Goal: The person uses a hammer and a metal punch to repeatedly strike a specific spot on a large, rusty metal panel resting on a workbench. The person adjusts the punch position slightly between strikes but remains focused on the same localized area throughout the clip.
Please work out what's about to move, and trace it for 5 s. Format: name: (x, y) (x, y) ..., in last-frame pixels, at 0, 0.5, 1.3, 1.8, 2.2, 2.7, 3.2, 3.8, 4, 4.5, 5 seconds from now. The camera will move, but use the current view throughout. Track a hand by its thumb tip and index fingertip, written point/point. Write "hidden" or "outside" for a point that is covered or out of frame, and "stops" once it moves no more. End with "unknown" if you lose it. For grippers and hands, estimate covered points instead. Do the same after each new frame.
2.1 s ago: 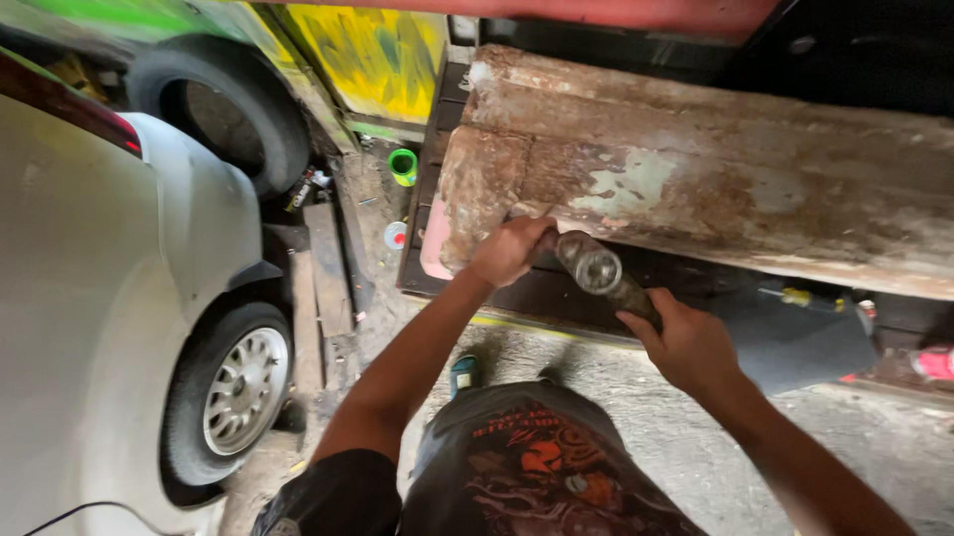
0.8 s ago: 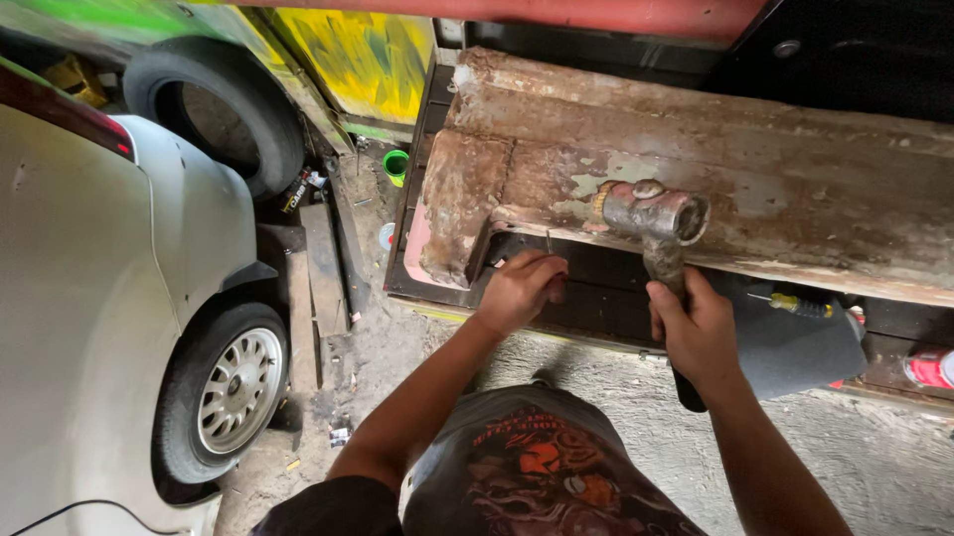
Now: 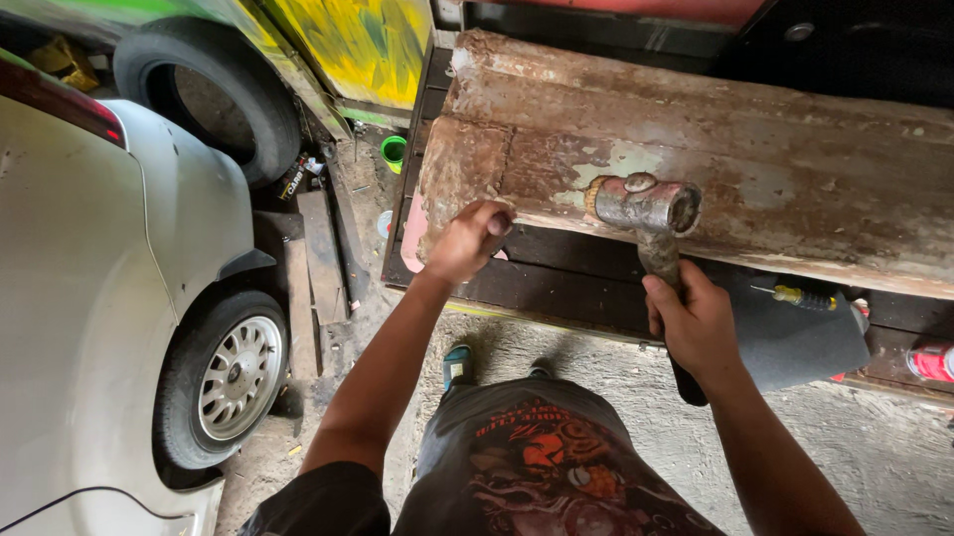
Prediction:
metal hammer with black handle: (657, 250) (590, 229) (638, 211) (637, 238) (642, 239) (642, 238) (640, 243) (615, 266) (632, 249) (626, 259) (590, 329)
metal punch with dark reddish handle: (498, 223) (515, 209) (520, 223) (476, 246) (489, 244) (500, 245) (516, 251) (505, 225) (497, 224) (513, 252) (521, 264)
left hand: (506, 233)/(509, 212) (518, 215)/(515, 203) (527, 227)/(529, 213) (484, 255)/(489, 234) (483, 254)/(502, 230) (492, 253)/(510, 233) (516, 248)/(529, 229) (510, 226)/(515, 213) (507, 232)/(509, 215) (514, 249)/(527, 243) (531, 269)/(539, 247)
right hand: (649, 281)/(647, 283) (590, 263)/(615, 255) (635, 250)/(632, 252) (635, 272)/(634, 281) (637, 272)/(636, 284) (640, 272)/(637, 280) (637, 274)/(636, 286) (616, 295)/(626, 291) (629, 282)/(637, 299) (623, 288)/(630, 304) (589, 352)/(603, 329)

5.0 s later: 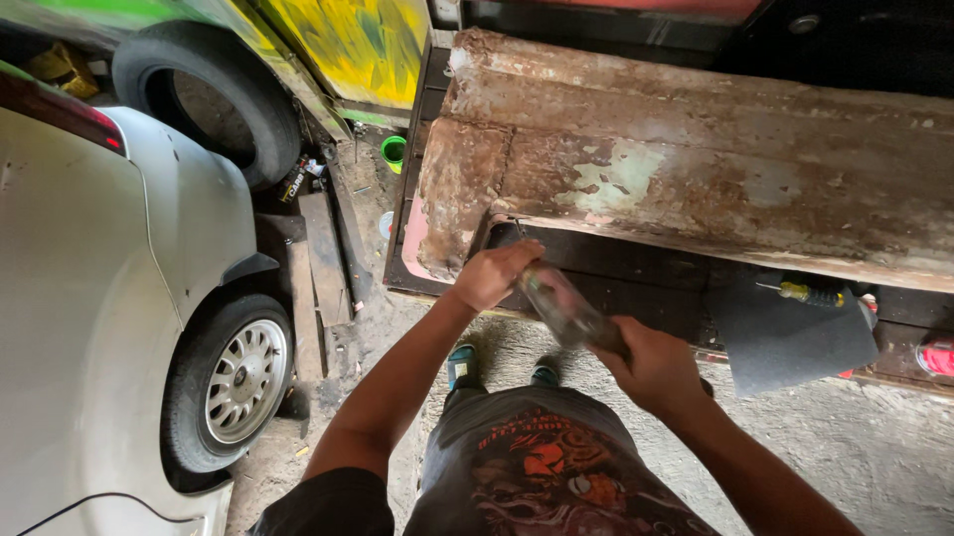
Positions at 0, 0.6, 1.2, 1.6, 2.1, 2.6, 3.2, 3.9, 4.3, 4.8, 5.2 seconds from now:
metal hammer with black handle: (593, 329) (592, 342) (600, 338) (639, 312) (652, 292) (645, 289) (599, 271) (631, 269) (626, 306) (647, 293) (632, 296)
metal punch with dark reddish handle: (523, 265) (519, 290) (516, 285) (501, 261) (514, 223) (527, 224) (520, 235) (514, 254) (531, 234) (487, 236) (481, 236)
left hand: (534, 269)/(541, 247) (527, 295)/(532, 274) (524, 302)/(523, 270) (503, 260)/(515, 240) (511, 227)/(522, 215) (526, 227)/(536, 214) (530, 236)/(534, 222) (501, 256)/(523, 237) (513, 251)/(538, 222) (486, 244)/(502, 223) (495, 238)/(496, 220)
right hand: (593, 352)/(607, 329) (595, 365)/(611, 331) (593, 359)/(607, 332) (630, 334)/(640, 317) (641, 312)/(649, 306) (634, 310)/(641, 307) (601, 305)/(618, 300) (625, 299)/(631, 306) (612, 326)/(628, 306) (633, 314)/(643, 298) (622, 321)/(629, 321)

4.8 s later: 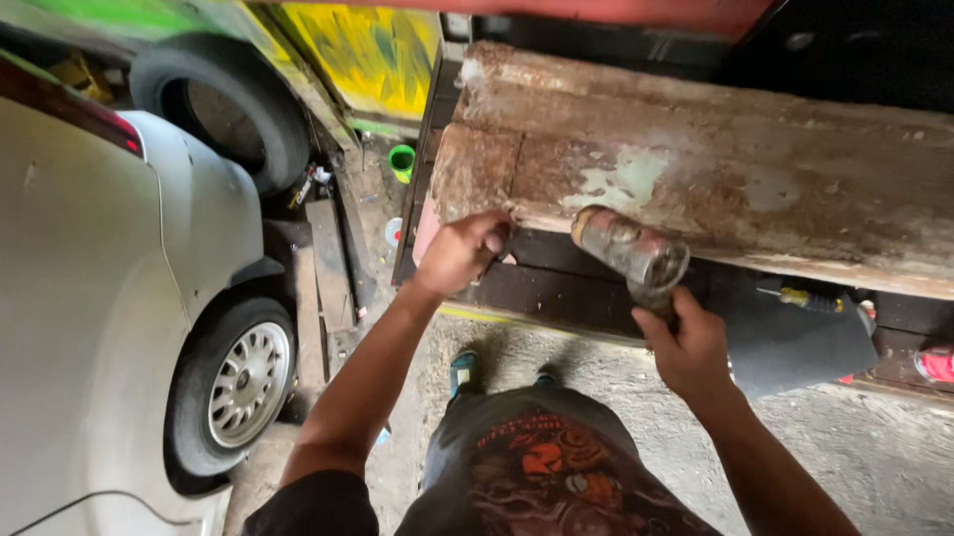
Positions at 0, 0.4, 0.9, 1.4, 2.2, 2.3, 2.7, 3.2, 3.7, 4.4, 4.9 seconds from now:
metal hammer with black handle: (651, 295) (637, 297) (649, 305) (655, 309) (623, 311) (620, 309) (617, 300) (620, 301) (598, 277) (632, 269) (593, 261)
metal punch with dark reddish handle: (495, 238) (489, 238) (487, 253) (471, 277) (471, 297) (468, 285) (467, 229) (514, 231) (514, 231) (498, 228) (496, 217)
left hand: (494, 246)/(509, 226) (503, 241)/(504, 223) (500, 254)/(499, 241) (485, 268)/(479, 258) (487, 294)/(479, 285) (483, 280)/(474, 269) (494, 225)/(478, 207) (519, 233)/(518, 211) (518, 238)/(515, 210) (512, 226)/(505, 213) (502, 220)/(506, 207)
right hand: (637, 315)/(647, 299) (627, 321)/(633, 322) (640, 330)/(645, 332) (651, 333)/(652, 331) (621, 335)/(627, 330) (618, 333)/(624, 329) (611, 326)/(615, 331) (610, 322)/(614, 325) (596, 300)/(615, 279) (629, 295)/(634, 278) (593, 289)/(611, 263)

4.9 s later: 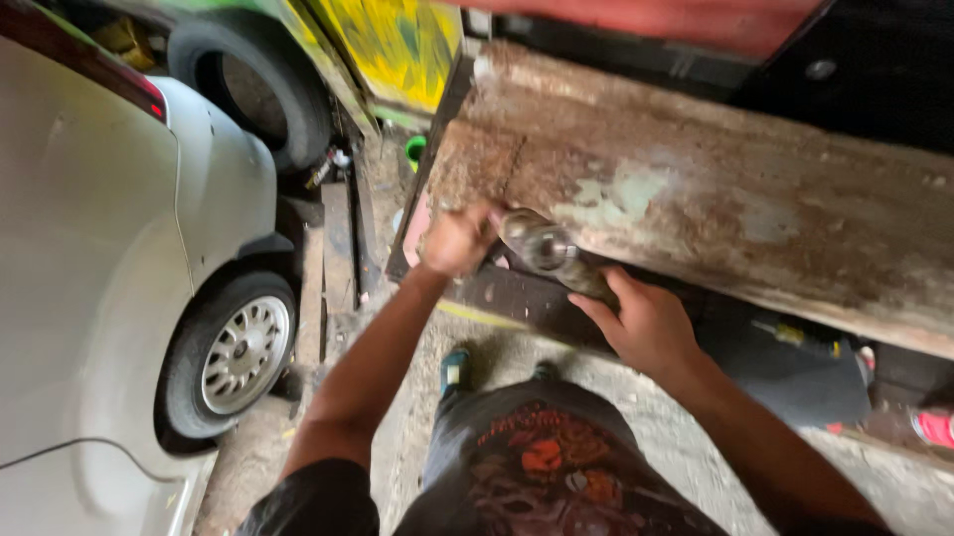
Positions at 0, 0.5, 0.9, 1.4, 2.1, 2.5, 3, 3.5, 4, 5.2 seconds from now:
metal hammer with black handle: (578, 274) (579, 272) (578, 266) (580, 271) (598, 261) (625, 251) (606, 256) (565, 269) (591, 270) (606, 271)
metal punch with dark reddish handle: (493, 219) (494, 223) (492, 221) (497, 230) (510, 221) (519, 213) (506, 220) (504, 233) (498, 225) (492, 231)
left hand: (499, 223)/(504, 210) (503, 229)/(504, 214) (506, 224)/(503, 215) (509, 235)/(509, 214) (512, 228)/(516, 206) (525, 224)/(529, 206) (515, 228)/(517, 212) (513, 237)/(519, 220) (513, 227)/(506, 211) (514, 232)/(511, 218)
right hand: (575, 302)/(597, 278) (576, 301)/(597, 283) (577, 297)/(596, 284) (580, 301)/(590, 305) (595, 294)/(600, 284) (616, 277)/(627, 289) (603, 286)/(605, 284) (566, 301)/(591, 287) (585, 296)/(594, 288) (600, 299)/(606, 312)

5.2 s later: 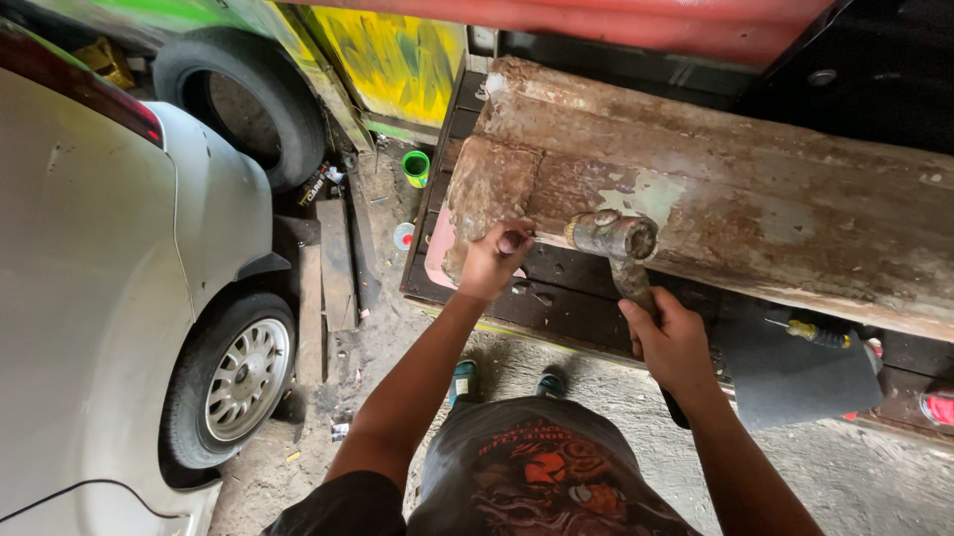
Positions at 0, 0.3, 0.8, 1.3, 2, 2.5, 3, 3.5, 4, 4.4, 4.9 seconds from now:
metal hammer with black handle: (629, 277) (629, 282) (631, 292) (637, 296) (564, 256) (546, 222) (535, 239) (556, 238) (633, 253) (670, 282) (667, 293)
metal punch with dark reddish handle: (508, 243) (508, 250) (496, 245) (509, 251) (500, 241) hidden hidden hidden (498, 246) (494, 262) (494, 269)
left hand: (531, 242)/(527, 228) (530, 250)/(518, 236) (523, 244)/(513, 231) (527, 259)/(520, 234) (523, 245)/(514, 230) (529, 236)/(524, 238) (521, 237)/(509, 213) (526, 243)/(518, 224) (520, 247)/(513, 237) (510, 262)/(515, 244) (501, 272)/(515, 250)
right hand: (625, 305)/(631, 317) (623, 312)/(630, 327) (623, 320)/(629, 336) (624, 325)/(624, 340) (562, 283)/(591, 265) (567, 256)/(605, 233) (558, 277)/(588, 244) (563, 268)/(594, 243) (635, 282)/(642, 276) (674, 314)/(669, 306) (671, 322)/(668, 329)

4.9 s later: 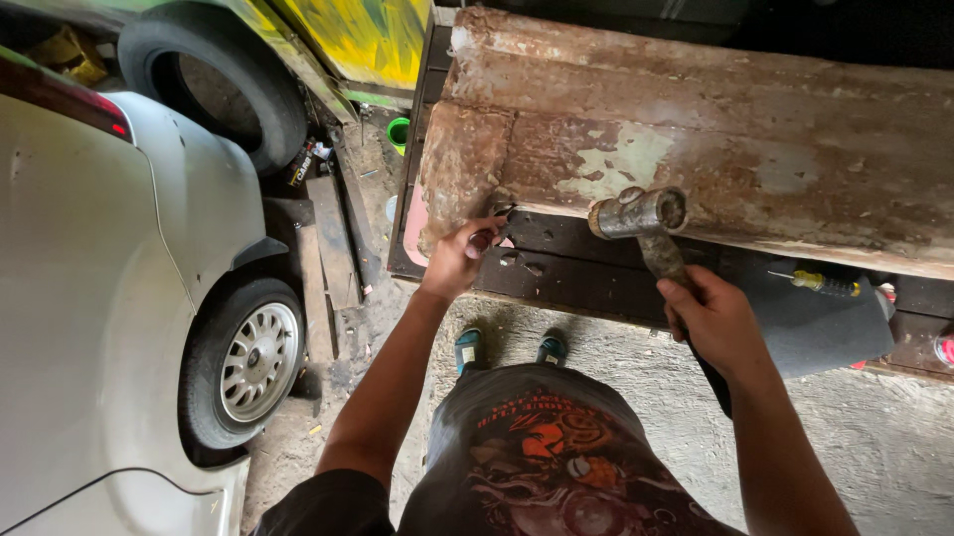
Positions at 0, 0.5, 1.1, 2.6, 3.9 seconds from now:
metal hammer with black handle: (660, 255) (618, 277) (627, 264) (627, 276) (634, 285)
metal punch with dark reddish handle: (480, 241) (515, 234) (491, 216) (490, 235) (502, 269)
left hand: (488, 243)/(500, 220) (514, 236)/(529, 209) (506, 219)/(504, 201) (491, 238)/(503, 216) (506, 268)/(510, 249)
right hand: (664, 285)/(662, 291) (615, 310)/(620, 288) (624, 295)/(626, 296) (618, 301)/(626, 293) (627, 309)/(635, 300)

